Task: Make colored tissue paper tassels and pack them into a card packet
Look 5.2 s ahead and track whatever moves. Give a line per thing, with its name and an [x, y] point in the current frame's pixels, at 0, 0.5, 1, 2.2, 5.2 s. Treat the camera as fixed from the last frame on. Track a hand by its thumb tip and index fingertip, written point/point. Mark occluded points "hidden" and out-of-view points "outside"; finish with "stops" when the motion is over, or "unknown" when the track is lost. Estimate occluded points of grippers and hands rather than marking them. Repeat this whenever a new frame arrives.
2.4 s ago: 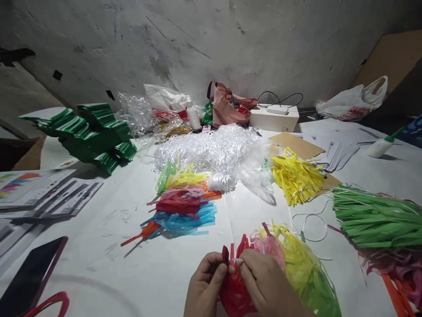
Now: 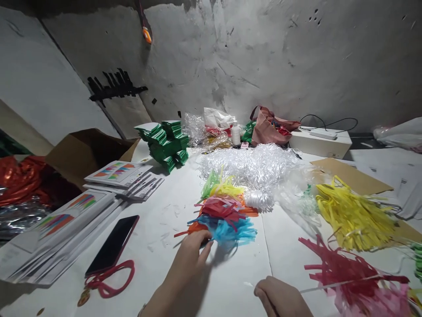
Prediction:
blue tissue tassel: [229, 231] [263, 310] outside outside [335, 279]
orange tissue tassel: [196, 229] [196, 229] [196, 229] [196, 229] [285, 280]
white ribbon string: hidden [322, 300] [338, 300] [280, 287] hidden
left hand: [212, 242]/[214, 245] [257, 295]/[256, 300] [276, 305]/[277, 312] [272, 295]/[267, 298] [248, 310]/[258, 303]

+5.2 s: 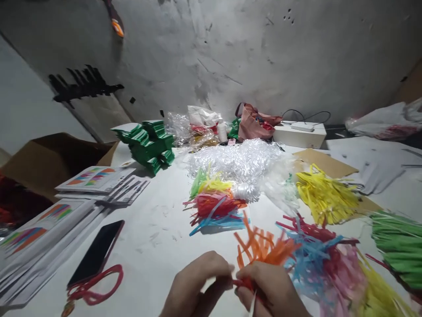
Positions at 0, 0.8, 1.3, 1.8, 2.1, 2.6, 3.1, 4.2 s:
orange tissue tassel: [264, 255] [269, 307] [269, 303] [264, 301] [265, 303] [266, 305] [262, 297] [257, 291]
white ribbon string: hidden [299, 277] [295, 269] [292, 281] [293, 283] [291, 295] [261, 264] [305, 261]
left hand: [229, 282]/[237, 274] [262, 271]/[267, 286] [264, 271]/[264, 278] [264, 273]/[258, 272] [262, 276]/[257, 274] [263, 281]/[258, 279] [253, 266]/[249, 267] [250, 269]/[245, 267]

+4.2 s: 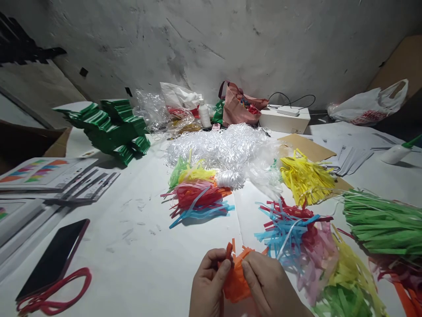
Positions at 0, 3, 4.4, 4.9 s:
orange tissue tassel: [237, 277] [296, 226] stops
green tissue tassel: [178, 172] [178, 172] [178, 172] [163, 156]
white ribbon string: [284, 245] [264, 250] hidden hidden
left hand: [230, 259]/[225, 257] [174, 211]/[178, 214] [166, 188]/[165, 191] [144, 160]/[146, 162]
right hand: [245, 265]/[247, 286] [223, 254]/[220, 263] unknown

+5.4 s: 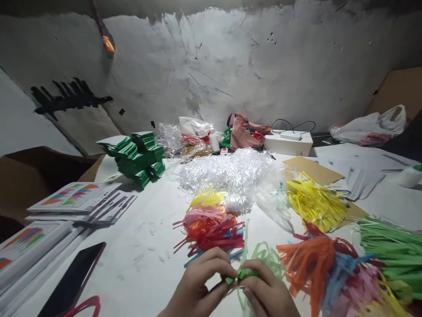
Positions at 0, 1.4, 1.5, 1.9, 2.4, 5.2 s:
green tissue tassel: [258, 271] outside outside outside outside [315, 298]
yellow tissue tassel: [208, 199] [208, 199] [208, 199] [208, 199] [208, 199] [261, 288]
white ribbon string: hidden [266, 265] [264, 265] [259, 269] [251, 299] [249, 313]
left hand: [233, 278]/[240, 279] [257, 301]/[253, 314] [256, 302]/[253, 315] [257, 299]/[257, 306] [242, 285]/[243, 292] [241, 285]/[242, 288]

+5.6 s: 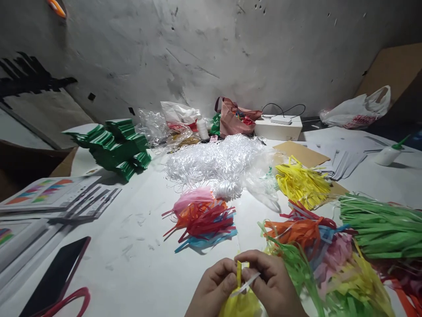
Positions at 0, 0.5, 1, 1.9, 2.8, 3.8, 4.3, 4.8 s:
yellow tissue tassel: [240, 299] [243, 302] [243, 300] [241, 292] [239, 300] [281, 251] stops
pink tissue tassel: [193, 198] [193, 198] [193, 198] [193, 198] [193, 198] [193, 198] [184, 191] [251, 272]
white ribbon string: [249, 283] [246, 282] [242, 276] [239, 262] [240, 264] hidden hidden [241, 279]
left hand: [238, 273]/[237, 283] [244, 272]/[243, 283] [244, 274]/[248, 280] [234, 265]/[232, 267] [238, 275]/[239, 276] [196, 232]/[203, 231] [165, 202]/[167, 202] [245, 261]/[246, 269]
right hand: [244, 270]/[233, 267] [244, 279]/[236, 272] [249, 279]/[243, 276] [252, 261]/[248, 273] [240, 268]/[237, 264] unknown

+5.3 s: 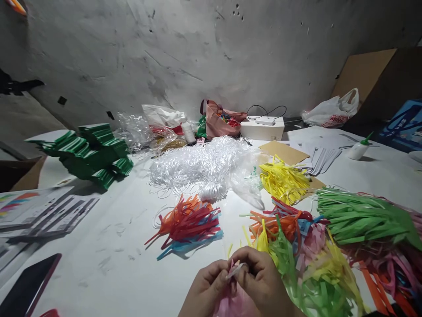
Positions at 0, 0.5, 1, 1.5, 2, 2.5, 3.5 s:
pink tissue tassel: [234, 299] [234, 302] [229, 297] [231, 293] [233, 292] [233, 290] [224, 283]
white ribbon string: [235, 270] [233, 265] [225, 269] [238, 254] [239, 255] [239, 255] [222, 277]
left hand: [233, 272]/[236, 281] [231, 276]/[239, 270] [223, 270]/[232, 275] [222, 275]/[229, 270] [224, 274]/[231, 273] [228, 280]/[232, 283] [216, 269]/[220, 270]
right hand: [232, 268]/[227, 270] [232, 270]/[228, 270] [228, 262]/[225, 269] [224, 261]/[221, 266] [228, 261]/[222, 263] [227, 264]/[226, 275] [220, 283]/[234, 302]

